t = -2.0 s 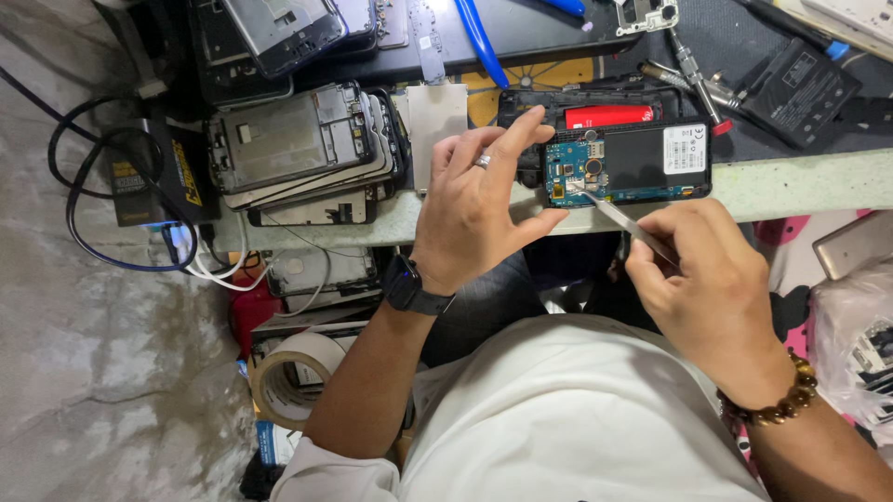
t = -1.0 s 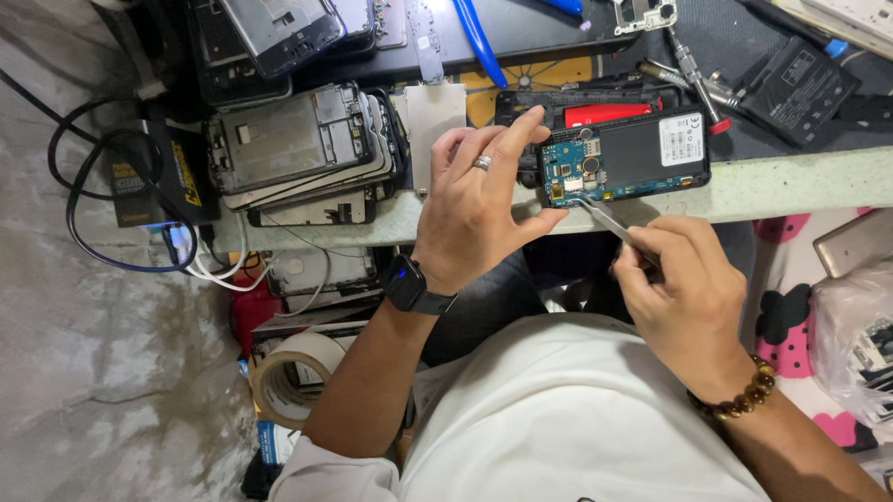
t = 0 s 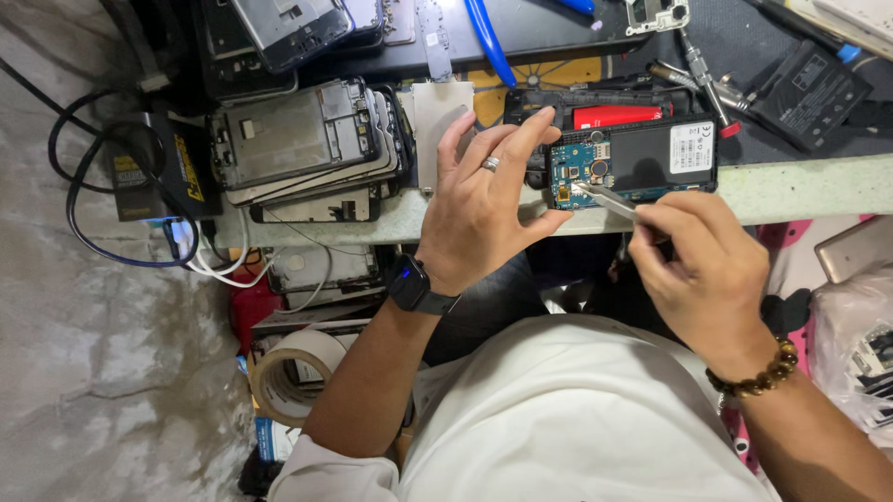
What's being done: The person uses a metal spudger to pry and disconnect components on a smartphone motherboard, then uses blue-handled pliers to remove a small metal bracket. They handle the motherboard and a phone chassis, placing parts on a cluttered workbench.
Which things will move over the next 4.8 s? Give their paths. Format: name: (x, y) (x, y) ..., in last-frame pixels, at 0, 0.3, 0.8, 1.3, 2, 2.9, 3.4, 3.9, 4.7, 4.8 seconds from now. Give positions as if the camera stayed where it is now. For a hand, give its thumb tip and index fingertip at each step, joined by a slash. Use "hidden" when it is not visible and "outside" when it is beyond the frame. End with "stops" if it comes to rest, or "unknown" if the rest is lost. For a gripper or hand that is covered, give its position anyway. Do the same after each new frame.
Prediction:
metal tweezers (prying tool): (625, 211) (622, 219) (642, 210) (627, 219) (627, 230) (625, 233) (628, 229) (623, 234) (790, 65) (774, 52)
left hand: (567, 213)/(543, 110) (567, 213)/(543, 110) (568, 216)/(544, 110) (570, 214)/(550, 107) (574, 212)/(554, 109) (572, 213)/(551, 113) (571, 211)/(548, 111) (570, 212)/(557, 122) (574, 218)/(546, 200) (575, 219)/(547, 200)
right hand: (640, 225)/(648, 209) (627, 233)/(640, 214) (646, 218)/(657, 208) (645, 236)/(647, 219) (637, 245)/(646, 227) (639, 252)/(648, 235) (633, 241)/(637, 225) (628, 243)/(635, 227) (800, 114)/(808, 90) (795, 100)/(798, 81)

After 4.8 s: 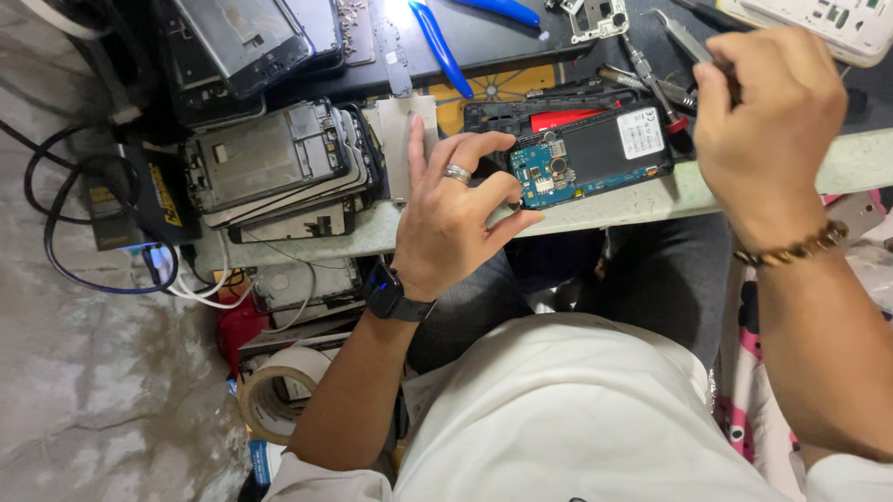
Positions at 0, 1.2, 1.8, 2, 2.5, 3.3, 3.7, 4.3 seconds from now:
metal tweezers (prying tool): (699, 53) (672, 76) stops
left hand: (535, 219)/(507, 202) (533, 222)/(504, 203) (526, 212)/(508, 202) (522, 207)/(505, 192) (526, 205)/(508, 185) (521, 205)/(509, 174) (521, 204)/(511, 172) (527, 206)/(516, 173)
right hand: (724, 95)/(724, 77) (641, 198)/(638, 168) (645, 186)/(664, 152) (646, 178)/(662, 152) (665, 209)/(687, 179) (660, 399)/(676, 389) (657, 393)/(669, 386) (663, 184)/(676, 146)

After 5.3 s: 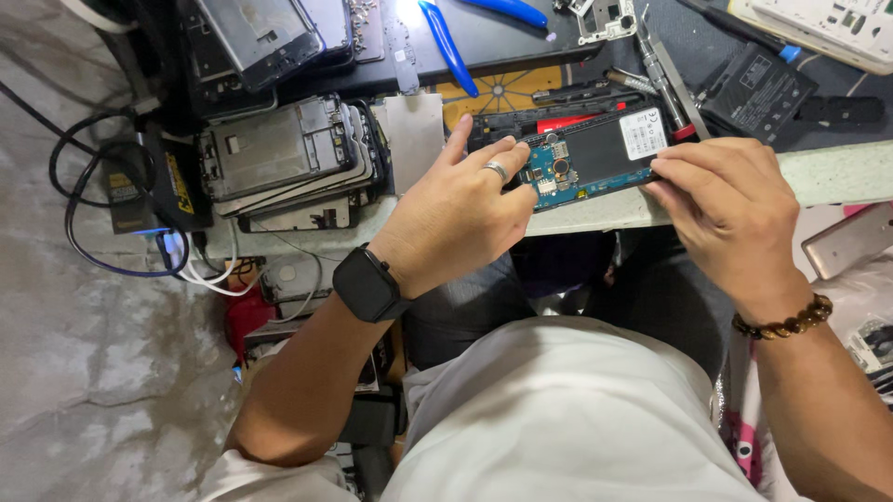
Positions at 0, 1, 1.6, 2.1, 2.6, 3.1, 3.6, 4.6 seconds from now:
black phone chassis with white label: (594, 153) (604, 148) (605, 148) (600, 150) (594, 158) (595, 158) (592, 155) (596, 177)
left hand: (519, 214)/(506, 205) (517, 190)/(517, 174) (522, 192)/(518, 182) (509, 207)/(521, 184) (514, 205)/(515, 191) (534, 203)/(514, 196) (519, 197)/(510, 187) (524, 214)/(528, 143)
right hand: (649, 182)/(662, 162) (655, 187)/(670, 163) (657, 182)/(673, 162) (638, 195)/(651, 155) (605, 214)/(593, 123) (603, 211)/(596, 128) (599, 201)/(601, 132) (596, 215)/(618, 152)

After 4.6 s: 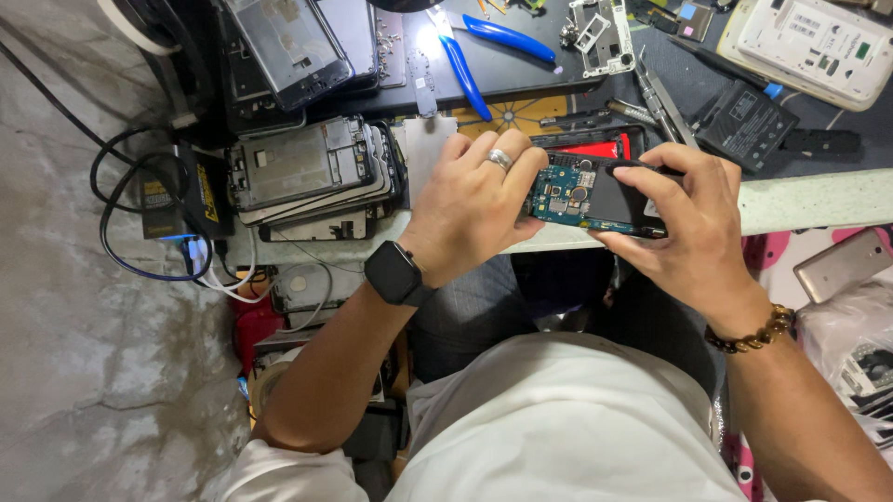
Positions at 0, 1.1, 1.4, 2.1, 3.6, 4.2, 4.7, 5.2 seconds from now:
black phone chassis with white label: (603, 195) (621, 187) (625, 184) (656, 181) (641, 185) (645, 182) (624, 176) (642, 173)
left hand: (535, 228)/(541, 162) (546, 222)/(555, 171) (546, 217)/(565, 160) (546, 217)/(571, 135) (545, 220)/(573, 153) (548, 219)/(573, 155) (545, 207)/(572, 157) (555, 208)/(567, 153)
right hand: (601, 231)/(623, 173) (594, 237)/(615, 173) (590, 234)/(617, 175) (640, 234)/(680, 215) (661, 231)/(663, 212) (655, 225)/(664, 214) (653, 217)/(645, 202) (649, 220)/(667, 205)

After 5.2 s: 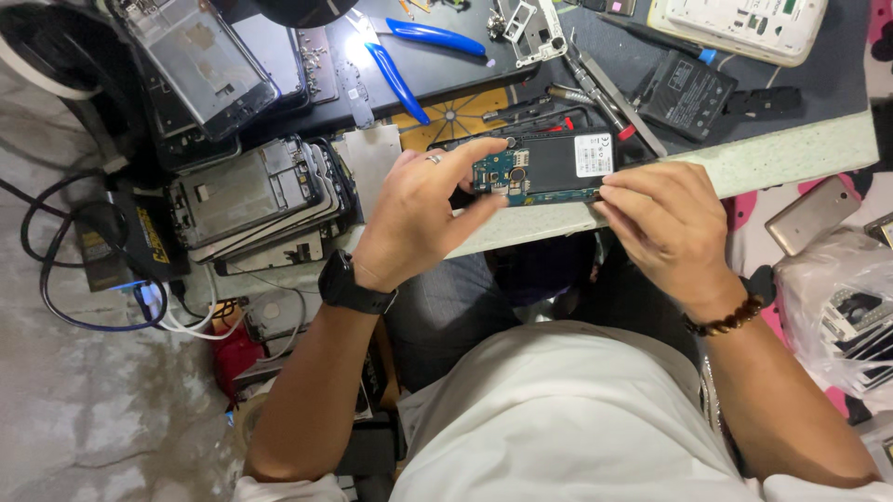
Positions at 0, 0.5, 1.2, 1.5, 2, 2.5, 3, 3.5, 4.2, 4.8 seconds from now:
blue-green phone motherboard: (504, 176) (501, 179) (497, 178) (490, 184) (494, 180) (510, 187) (504, 141) (526, 127) (574, 168) (579, 172)
black phone chassis with white label: (546, 166) (547, 164) (541, 163) (527, 167) (522, 167) (504, 174) stops
left hand: (500, 204)/(501, 148) (489, 181)/(487, 163) (485, 182)/(485, 165) (479, 184)/(477, 168) (503, 209)/(490, 160) (511, 196)/(498, 183) (495, 163)/(477, 117) (502, 144)/(498, 98) (558, 172)/(566, 138) (543, 170)/(564, 140)
right hand: (597, 202)/(609, 186) (596, 201)/(613, 177) (603, 200)/(608, 185) (595, 199)/(608, 186) (594, 179)/(604, 173) (548, 186)/(552, 176) (554, 176)/(555, 164) (563, 192)/(571, 174) (623, 187)/(634, 175) (629, 192)/(641, 180)

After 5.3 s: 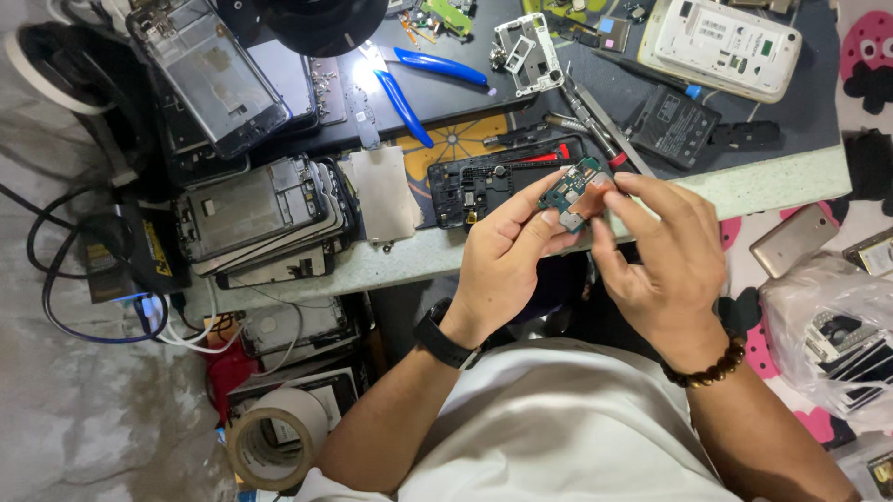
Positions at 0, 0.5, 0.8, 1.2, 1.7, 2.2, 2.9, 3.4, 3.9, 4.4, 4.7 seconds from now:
blue-green phone motherboard: (576, 192) (576, 191) (570, 193) (561, 206) (534, 192) (451, 205) (471, 259) (500, 233) (546, 194) stops
blue-handled pliers: (409, 78) (409, 78) (409, 78) (409, 78) (409, 78) (409, 78) (402, 94) (682, 147) (684, 239) (623, 242) (622, 237)
left hand: (552, 212)/(567, 172) (562, 213)/(566, 167) (554, 214)/(559, 168) (542, 215)/(554, 181) (529, 194)/(528, 170) (458, 203)/(450, 184) (478, 250)/(474, 236) (499, 223)/(497, 194) (521, 179)/(534, 154) (517, 180)/(534, 162) (523, 185)/(536, 167)
right hand: (601, 219)/(616, 192) (593, 229)/(603, 197) (583, 232)/(588, 202) (584, 224)/(589, 206) (571, 215)/(573, 189) (664, 100)/(664, 97) (412, 137)/(424, 103) (670, 188)/(690, 131) (660, 246)/(669, 239) (626, 273)/(650, 213) (624, 266)/(641, 206)

